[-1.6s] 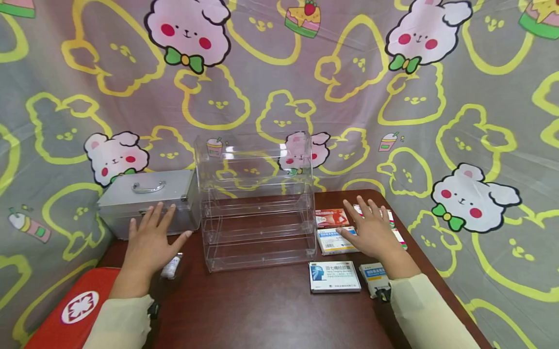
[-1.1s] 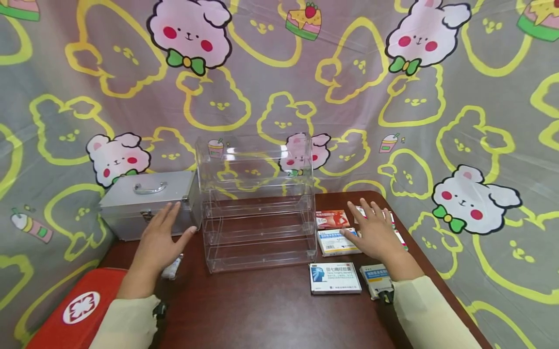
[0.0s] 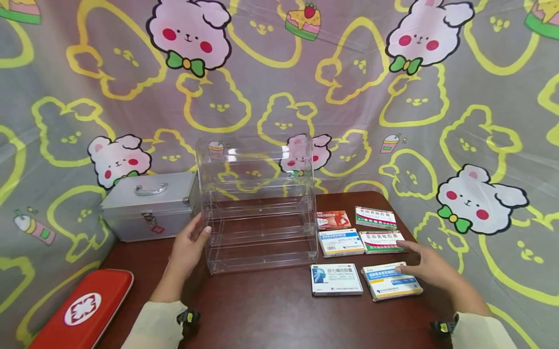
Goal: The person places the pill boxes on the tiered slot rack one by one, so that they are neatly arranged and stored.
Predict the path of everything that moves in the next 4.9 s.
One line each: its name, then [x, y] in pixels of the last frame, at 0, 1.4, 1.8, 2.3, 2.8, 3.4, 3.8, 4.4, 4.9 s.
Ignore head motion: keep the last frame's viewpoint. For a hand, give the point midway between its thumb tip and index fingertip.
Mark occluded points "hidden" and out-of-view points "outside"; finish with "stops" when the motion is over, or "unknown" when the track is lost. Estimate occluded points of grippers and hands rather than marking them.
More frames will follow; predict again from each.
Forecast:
white and blue pill box with yellow stripe: [391, 280] [390, 279] [389, 277] [392, 278] [394, 275] [379, 243] [339, 193] [288, 132] [262, 126]
right hand: [395, 257] [403, 278] [403, 277] [406, 277] [408, 267] [398, 234] [362, 184] [310, 124] [282, 117]

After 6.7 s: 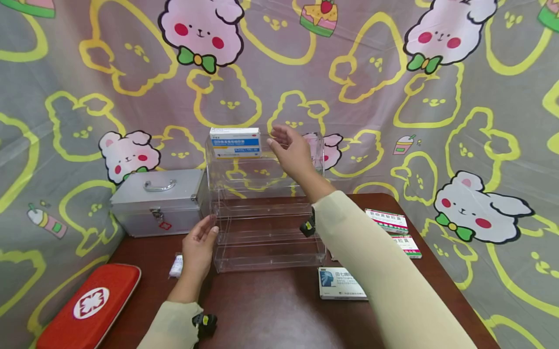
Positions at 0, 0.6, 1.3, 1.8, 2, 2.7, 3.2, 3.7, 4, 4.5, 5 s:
white pill box with blue head picture: [341, 284] [341, 284] [343, 281] [344, 282] [345, 281] [347, 280] [339, 215] [310, 133] [300, 113] [293, 126] [292, 138]
right hand: [270, 134] [336, 219] [361, 276] [357, 282] [358, 282] [363, 266] [360, 205] [335, 130] [325, 115] [315, 119] [312, 126]

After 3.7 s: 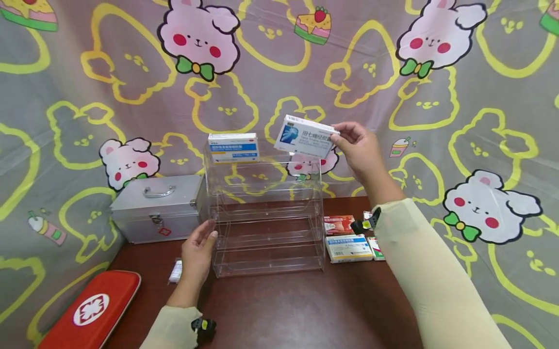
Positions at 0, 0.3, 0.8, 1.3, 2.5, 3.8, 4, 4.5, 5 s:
white pill box with blue head picture: [307, 137] [296, 118] [290, 130] [290, 143] stops
white pill box with green and red stripes: [377, 248] [377, 248] [377, 248] [377, 248] [377, 248] [398, 253] [399, 256] [401, 260] [399, 263]
right hand: [331, 134] [322, 119] [312, 123] [309, 130] [357, 195] [408, 254] [408, 256] [411, 257] [413, 256]

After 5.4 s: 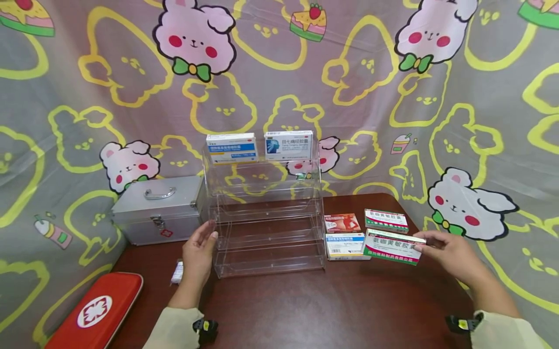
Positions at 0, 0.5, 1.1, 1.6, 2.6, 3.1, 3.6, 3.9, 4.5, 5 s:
white pill box with green and red stripes: [393, 247] [363, 213] [294, 171] [267, 167] [240, 178] stops
right hand: [412, 243] [381, 207] [319, 165] [287, 159] [261, 165] [259, 166] [266, 169] [296, 189] [363, 235] [363, 243]

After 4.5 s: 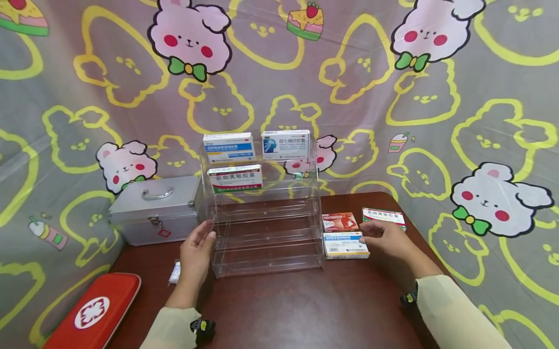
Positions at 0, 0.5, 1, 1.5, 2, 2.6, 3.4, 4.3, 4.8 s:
white and blue pill box with barcode: [345, 244] [343, 243] [343, 244] [346, 251] [352, 249] [356, 209] [291, 150] [288, 166] [287, 169]
right hand: [360, 234] [361, 241] [359, 243] [362, 250] [371, 243] [379, 204] [317, 143] [307, 156] [305, 157]

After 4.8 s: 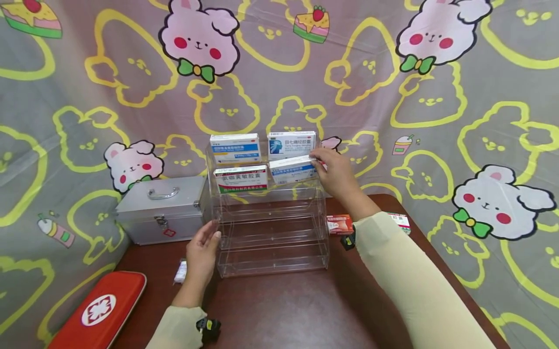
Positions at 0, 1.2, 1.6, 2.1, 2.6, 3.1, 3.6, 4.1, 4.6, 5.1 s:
red-orange pill box: [340, 224] [340, 224] [340, 224] [343, 225] [347, 227] [351, 228] [354, 227] [356, 197] [305, 185] [266, 195]
right hand: [310, 158] [337, 174] [352, 215] [351, 223] [358, 227] [364, 227] [370, 223] [377, 195] [327, 179] [283, 186]

